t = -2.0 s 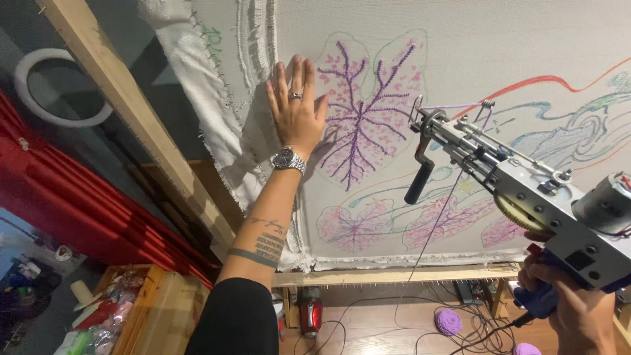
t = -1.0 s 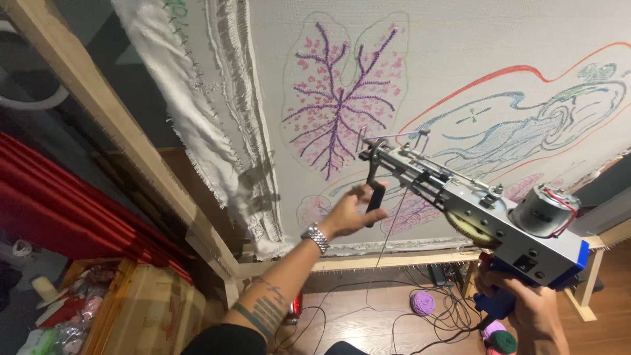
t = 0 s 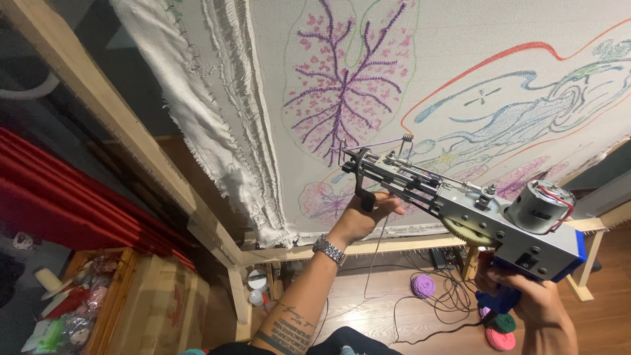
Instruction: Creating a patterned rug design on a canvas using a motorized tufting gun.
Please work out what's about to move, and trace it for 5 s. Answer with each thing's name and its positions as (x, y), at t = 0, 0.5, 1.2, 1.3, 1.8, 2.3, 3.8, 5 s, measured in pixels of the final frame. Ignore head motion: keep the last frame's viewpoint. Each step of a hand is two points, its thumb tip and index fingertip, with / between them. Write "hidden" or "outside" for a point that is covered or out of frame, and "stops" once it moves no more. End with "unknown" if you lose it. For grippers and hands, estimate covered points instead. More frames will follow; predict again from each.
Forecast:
motorized tufting gun: (479, 217) (479, 220) (482, 222) (482, 222) (484, 222) (484, 220) (490, 217) (493, 194)
left hand: (397, 205)/(401, 203) (391, 200)/(396, 211) (395, 200)/(399, 211) (395, 199)/(400, 210) (398, 200)/(402, 212) (396, 200)/(401, 210) (397, 204)/(404, 204) (393, 182)/(403, 187)
right hand: (499, 277)/(492, 259) (494, 282)/(478, 255) (497, 285)/(478, 256) (495, 282)/(477, 250) (499, 287)/(488, 264) (496, 281)/(476, 253) (503, 282)/(486, 252) (370, 267)/(370, 263)

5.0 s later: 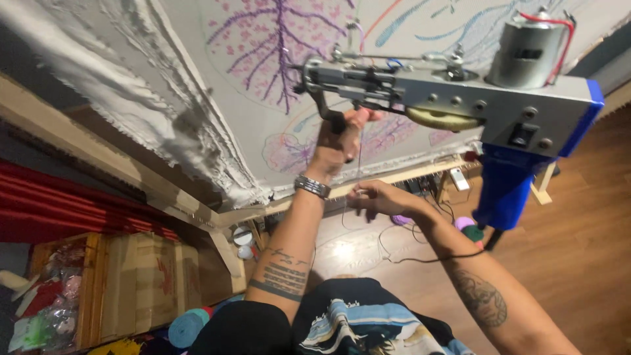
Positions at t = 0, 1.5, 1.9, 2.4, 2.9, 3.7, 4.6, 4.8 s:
motorized tufting gun: (473, 102) (350, 119) (353, 108) (384, 102) (424, 111) (408, 126) (396, 126) (390, 122)
purple yarn strand: (359, 173) hidden hidden hidden (328, 141) (335, 161) (329, 158) (326, 155)
left hand: (362, 107)/(374, 111) (294, 134)/(295, 143) (293, 124)/(300, 132) (307, 125)/(309, 124) (339, 131)/(344, 113) (335, 119)/(330, 110) (329, 116)/(326, 105) (326, 115)/(323, 104)

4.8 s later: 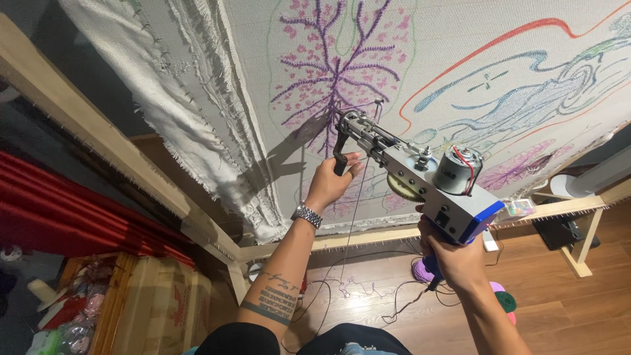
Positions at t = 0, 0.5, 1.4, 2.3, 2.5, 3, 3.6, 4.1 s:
motorized tufting gun: (422, 181) (378, 170) (363, 165) (365, 164) (365, 161) (368, 160) (409, 164) (466, 182)
purple yarn strand: (357, 203) (346, 201) (338, 201) (338, 202) (338, 201) (339, 199) (351, 182) (372, 203)
left hand: (361, 167)/(358, 156) (333, 147)/(329, 151) (313, 130)/(297, 140) (312, 127)/(293, 123) (312, 125)/(293, 122) (310, 121)/(293, 116) (345, 142)/(340, 134) (395, 153)/(397, 153)
right hand: (420, 223)/(421, 223) (374, 212)/(379, 201) (347, 200)/(355, 200) (356, 205)/(356, 189) (356, 204)/(356, 189) (356, 209)/(356, 198) (396, 217)/(399, 214) (458, 239)/(459, 226)

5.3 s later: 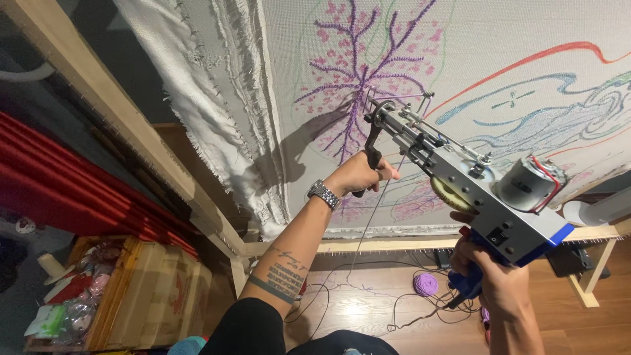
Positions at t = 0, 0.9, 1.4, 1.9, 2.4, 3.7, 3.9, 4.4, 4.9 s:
motorized tufting gun: (475, 191) (427, 169) (400, 166) (402, 164) (407, 163) (506, 186) (518, 191) (501, 192) (480, 185)
purple yarn strand: (375, 212) (368, 187) (359, 177) (330, 169) (347, 159) (398, 199) (398, 198) (393, 208) (383, 207)
left hand: (391, 175)/(393, 180) (383, 147)/(383, 146) (364, 139)/(358, 140) (364, 133)/(359, 132) (369, 131)/(364, 130) (422, 148)/(424, 148) (426, 143)/(428, 144) (414, 162)/(416, 159) (407, 162)/(407, 158)
right hand: (467, 248)/(467, 221) (417, 220)/(420, 191) (380, 212)/(382, 196) (381, 213)/(384, 196) (388, 212)/(389, 196) (481, 256)/(481, 219) (483, 259)/(481, 220) (480, 256)/(471, 222) (468, 241)/(461, 215)

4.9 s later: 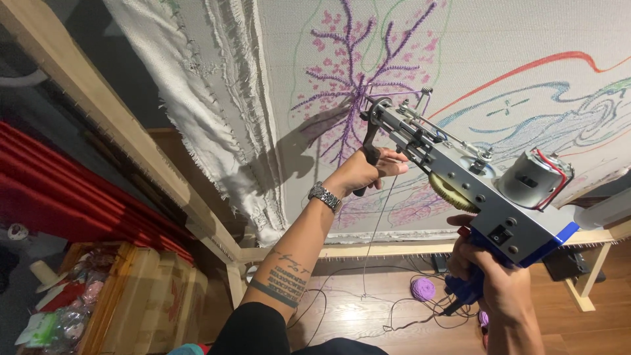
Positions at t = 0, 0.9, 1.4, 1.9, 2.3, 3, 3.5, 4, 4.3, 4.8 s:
motorized tufting gun: (475, 192) (405, 173) (404, 166) (413, 163) (422, 168) (477, 204) (483, 212) (492, 214) stops
purple yarn strand: (381, 215) (363, 175) (350, 137) (352, 136) (376, 147) (442, 223) stops
left hand: (403, 170)/(403, 166) (355, 141)/(353, 140) (348, 129)/(343, 131) (355, 123)/(348, 126) (363, 130)/(360, 131) (363, 106)/(351, 96) (341, 95)/(343, 91) (363, 96)/(357, 93) (358, 89)/(356, 87) (351, 105)/(350, 104)
right hand: (465, 248)/(457, 223) (373, 213)/(372, 195) (372, 207)/(370, 191) (380, 202)/(378, 185) (392, 212)/(389, 195) (455, 261)/(451, 231) (464, 272)/(459, 239) (469, 276)/(464, 243) stops

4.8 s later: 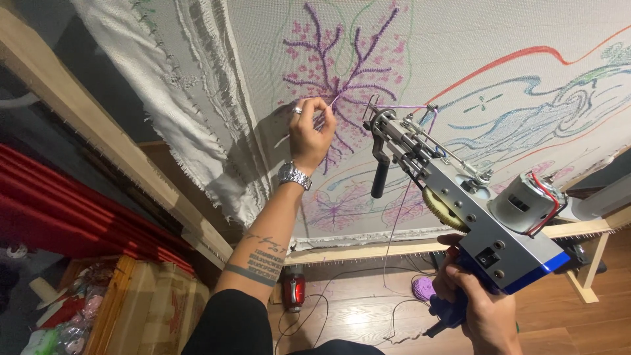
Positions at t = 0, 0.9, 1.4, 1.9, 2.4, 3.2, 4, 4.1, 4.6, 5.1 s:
motorized tufting gun: (466, 209) (466, 209) (463, 211) (465, 211) (466, 213) (470, 216) (480, 196) (481, 196) (491, 196) (492, 193)
purple yarn strand: (396, 219) (396, 219) (396, 219) (396, 219) (396, 219) (396, 219) (389, 221) (387, 222) (390, 222) (384, 217)
left hand: (329, 109)/(327, 109) (341, 132)/(336, 132) (333, 98)/(332, 97) (345, 129)/(342, 129) (339, 95)/(338, 85) (341, 92)/(339, 95) (404, 174)/(401, 173) (404, 174)/(401, 166) (413, 170)/(415, 169) (408, 173)/(410, 170)
right hand: (451, 272)/(445, 240) (452, 272)/(447, 240) (450, 274)/(446, 242) (452, 275)/(447, 243) (453, 276)/(449, 243) (459, 282)/(454, 246) (471, 266)/(458, 229) (472, 264)/(460, 233) (480, 264)/(469, 234) (487, 263)/(470, 228)

